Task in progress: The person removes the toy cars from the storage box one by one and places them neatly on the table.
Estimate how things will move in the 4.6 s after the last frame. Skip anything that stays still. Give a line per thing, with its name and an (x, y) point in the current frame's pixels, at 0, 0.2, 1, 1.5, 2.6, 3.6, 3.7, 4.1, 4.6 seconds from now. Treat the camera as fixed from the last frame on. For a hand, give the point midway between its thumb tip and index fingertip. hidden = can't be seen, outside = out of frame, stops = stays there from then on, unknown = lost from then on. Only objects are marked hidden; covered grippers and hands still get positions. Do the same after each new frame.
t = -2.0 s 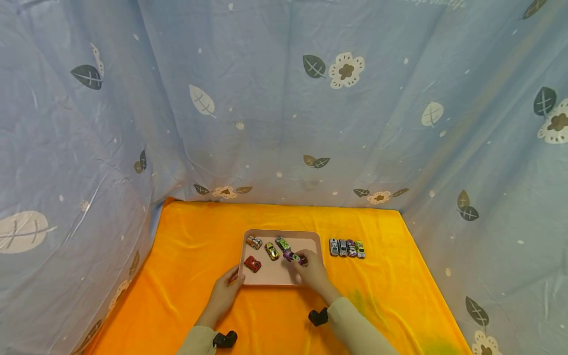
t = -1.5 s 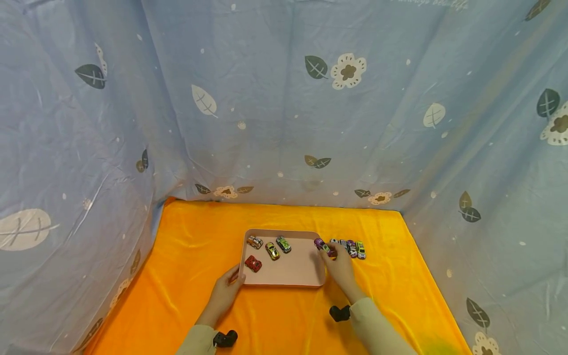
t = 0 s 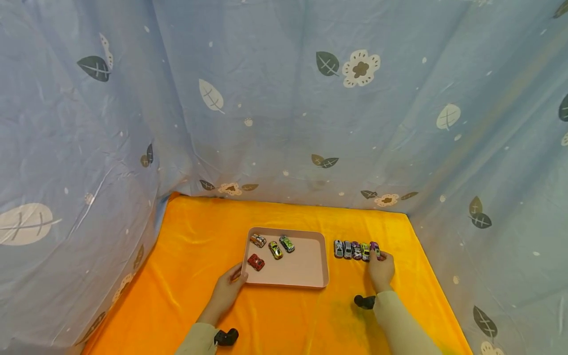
right hand: (380, 254) (382, 254) (381, 255) (382, 254) (352, 241) (308, 241) (306, 242) (298, 245) (295, 246)

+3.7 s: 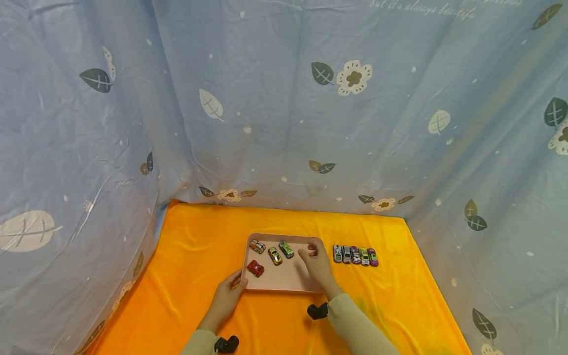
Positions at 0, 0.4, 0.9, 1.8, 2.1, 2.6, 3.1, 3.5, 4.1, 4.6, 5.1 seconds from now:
green and silver toy car: (286, 249) (286, 249) (286, 249) (287, 248) (289, 248) (307, 242) (336, 253) (341, 266) stops
right hand: (304, 247) (297, 250) (294, 251) (289, 255) (291, 254) (308, 246) (339, 258) (344, 271) (343, 278) (342, 274) (341, 273)

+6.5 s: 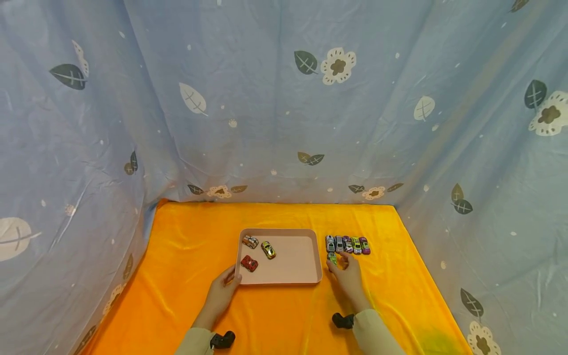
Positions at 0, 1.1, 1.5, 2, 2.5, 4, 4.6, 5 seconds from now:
yellow and black toy car: (268, 249) (268, 249) (268, 249) (268, 249) (269, 248) (281, 243) (298, 245) (310, 247)
right hand: (335, 258) (290, 247) (275, 247) (271, 248) (269, 252) (282, 248) (298, 246) (310, 249)

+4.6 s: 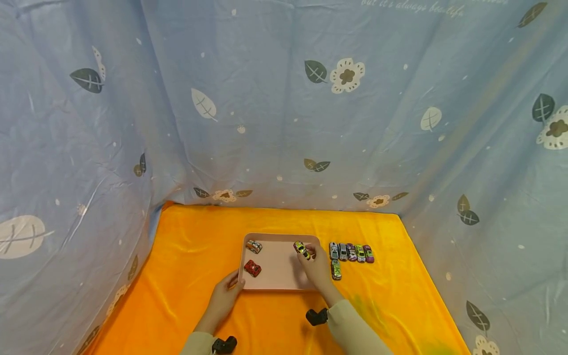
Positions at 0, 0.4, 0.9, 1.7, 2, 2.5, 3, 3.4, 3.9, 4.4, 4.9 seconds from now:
yellow and black toy car: (303, 250) (314, 253) (329, 257) (347, 262) (349, 265) (347, 266) stops
right hand: (302, 252) (314, 255) (330, 259) (350, 265) (353, 268) (350, 269) (350, 270) (350, 269) (349, 269) (342, 258) (315, 252)

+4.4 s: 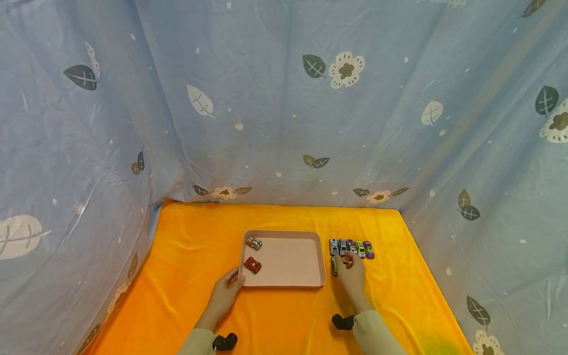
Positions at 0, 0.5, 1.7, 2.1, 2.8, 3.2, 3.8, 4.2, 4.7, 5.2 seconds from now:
red toy car: (253, 265) (253, 265) (253, 265) (252, 262) (253, 263) (253, 264) (290, 253) (311, 253) (315, 255) (328, 259)
right hand: (342, 255) (315, 249) (257, 262) (254, 265) (253, 268) (254, 270) (289, 257) (309, 256) (314, 257) (326, 261)

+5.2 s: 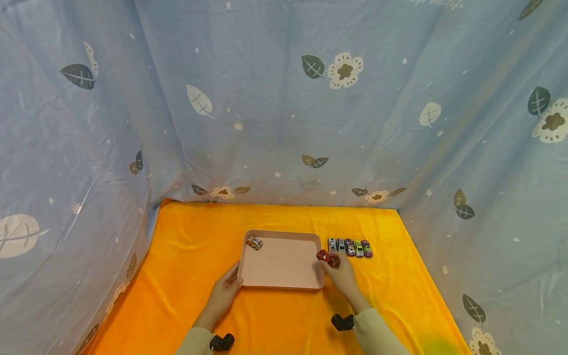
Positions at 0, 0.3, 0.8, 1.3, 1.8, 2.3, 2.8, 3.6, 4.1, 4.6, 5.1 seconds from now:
red toy car: (327, 258) (321, 261) (326, 255) (345, 255) (354, 256) (358, 261) (356, 262) (354, 264) (352, 265) hidden hidden
right hand: (325, 260) (321, 264) (325, 258) (343, 257) (353, 257) (359, 263) (357, 265) (358, 265) (361, 263) (353, 250) (334, 243)

